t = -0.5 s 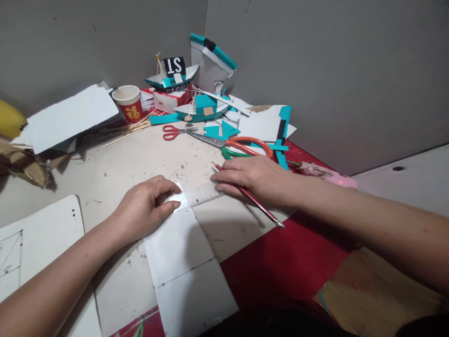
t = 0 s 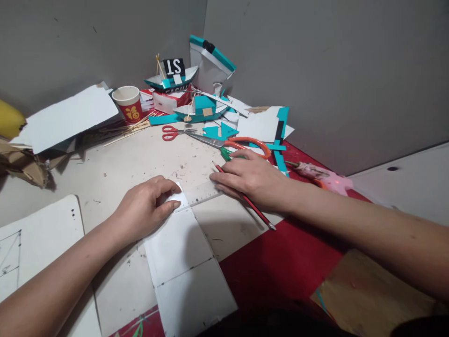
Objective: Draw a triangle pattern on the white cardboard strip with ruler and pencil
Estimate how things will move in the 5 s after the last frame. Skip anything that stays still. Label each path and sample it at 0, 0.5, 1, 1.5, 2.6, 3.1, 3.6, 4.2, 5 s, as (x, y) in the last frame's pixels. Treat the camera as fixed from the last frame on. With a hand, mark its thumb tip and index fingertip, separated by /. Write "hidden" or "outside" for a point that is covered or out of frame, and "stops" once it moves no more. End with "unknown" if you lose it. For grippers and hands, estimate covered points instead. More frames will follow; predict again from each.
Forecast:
red pencil: (245, 197) (243, 199) (242, 201) (241, 200) (266, 217) (230, 213) (230, 217) stops
right hand: (217, 185)/(214, 179) (217, 183)/(213, 179) (218, 186)/(212, 180) (218, 185)/(211, 181) (203, 211)/(187, 224) (183, 216)/(188, 222) stops

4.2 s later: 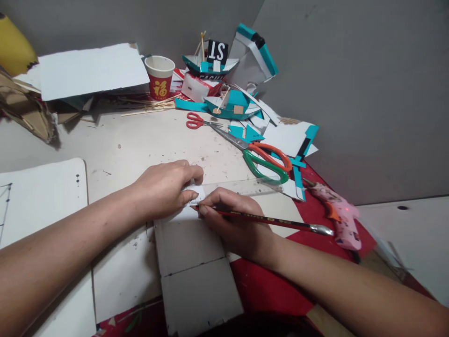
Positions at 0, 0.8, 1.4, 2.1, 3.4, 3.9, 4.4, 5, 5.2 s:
clear plastic ruler: (226, 187) (226, 188) (226, 187) (227, 186) (235, 170) (220, 190) (196, 205) (200, 194) (199, 193)
red pencil: (259, 218) (259, 219) (259, 220) (278, 234) (318, 211) hidden hidden (269, 197) (266, 196)
left hand: (192, 193)/(196, 188) (192, 193)/(196, 189) (192, 193)/(196, 189) (191, 189)/(196, 187) (199, 170)/(200, 172) (174, 193)/(179, 191) (164, 191)/(169, 200) (162, 193)/(167, 196) (161, 194)/(166, 197)
right hand: (203, 207)/(204, 216) (201, 206)/(202, 215) (201, 207)/(202, 215) (218, 200)/(207, 200) (257, 192)/(268, 162) unknown

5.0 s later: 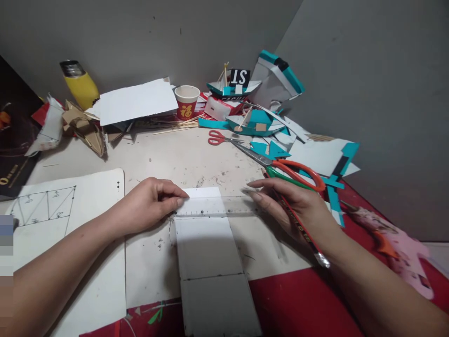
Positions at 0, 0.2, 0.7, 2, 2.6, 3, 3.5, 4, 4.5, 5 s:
red pencil: (294, 216) (291, 215) (286, 214) (280, 210) (278, 211) (273, 219) (264, 234) (259, 245) stops
left hand: (186, 202)/(189, 204) (185, 202)/(189, 205) (184, 205)/(189, 203) (185, 207)/(190, 202) (184, 207)/(189, 202) (184, 209)/(189, 204) stops

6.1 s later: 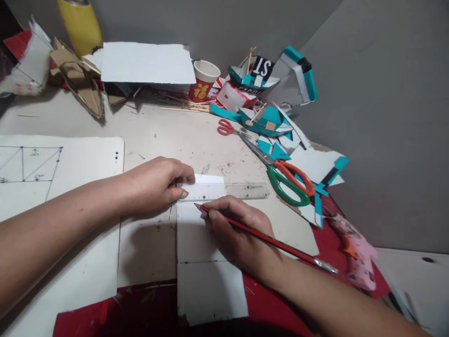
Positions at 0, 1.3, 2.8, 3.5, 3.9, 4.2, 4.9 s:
clear plastic ruler: (220, 191) (220, 190) (218, 189) (219, 184) (233, 164) (229, 175) (230, 162)
red pencil: (262, 236) (262, 236) (262, 236) (309, 248) (311, 193) (270, 196) (283, 196)
left hand: (184, 193)/(192, 190) (185, 193)/(191, 188) (187, 189)/(191, 189) (189, 183)/(191, 182) (186, 159)/(183, 158) (188, 156)/(189, 157) (179, 133)/(180, 138)
right hand: (209, 210)/(202, 214) (208, 211)/(202, 212) (210, 211)/(202, 212) (260, 203)/(240, 195) (268, 176)/(271, 151) (239, 188)/(237, 165) (248, 181)/(246, 160)

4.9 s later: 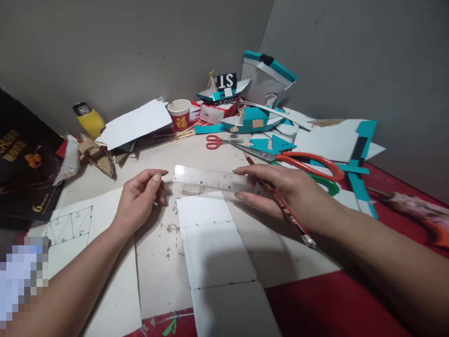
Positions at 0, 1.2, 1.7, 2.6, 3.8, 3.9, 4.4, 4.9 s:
clear plastic ruler: (218, 181) (212, 168) (221, 170) (238, 168) (235, 172) (235, 173) (235, 178) (232, 179)
red pencil: (279, 200) (308, 188) (329, 160) (341, 148) (393, 194) (411, 194) (279, 182) (267, 185)
left hand: (163, 174)/(168, 175) (171, 185)/(167, 188) (175, 186)/(171, 188) (209, 182)/(205, 186) (207, 181)/(208, 182) (207, 181)/(208, 181) (210, 181)/(213, 179) (210, 179)/(214, 178)
right hand: (239, 194)/(233, 174) (262, 171)/(256, 147) (275, 139)/(272, 132) (280, 132)/(285, 133) (324, 142)/(313, 122) (327, 144)/(310, 123) (254, 162)/(245, 154) (243, 172)/(239, 161)

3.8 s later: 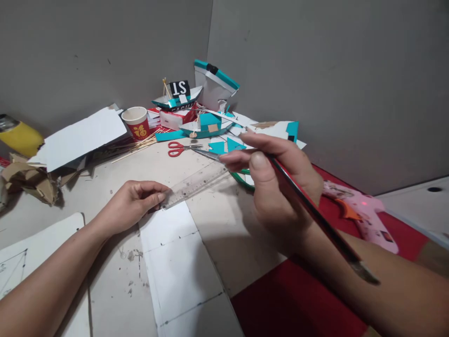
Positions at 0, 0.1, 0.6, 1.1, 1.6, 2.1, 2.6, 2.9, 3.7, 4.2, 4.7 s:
clear plastic ruler: (196, 182) (196, 183) (195, 189) (194, 189) (197, 188) (199, 188) (197, 193) (197, 192) (197, 194) (196, 195) (193, 197)
red pencil: (305, 203) (316, 203) (232, 189) (226, 190) (227, 189) (230, 186) (228, 191) (227, 191) (226, 194) (226, 195) (257, 183)
left hand: (168, 196)/(171, 196) (169, 196)/(172, 195) (172, 195)/(176, 192) (172, 193)/(177, 190) (174, 196)/(178, 190) (175, 203)/(178, 186) (172, 204)/(179, 191) (177, 201)/(177, 193) (175, 202)/(179, 194) (174, 202)/(178, 195) (175, 203)/(178, 198)
right hand: (253, 155)/(241, 138) (255, 157)/(239, 139) (209, 172)/(200, 164) (203, 180)/(200, 170) (205, 179)/(202, 171) (209, 174)/(206, 170) (206, 179)/(204, 174) (206, 179)/(204, 175) (211, 184)/(214, 184) (210, 185)/(206, 173) (205, 182)/(195, 190)

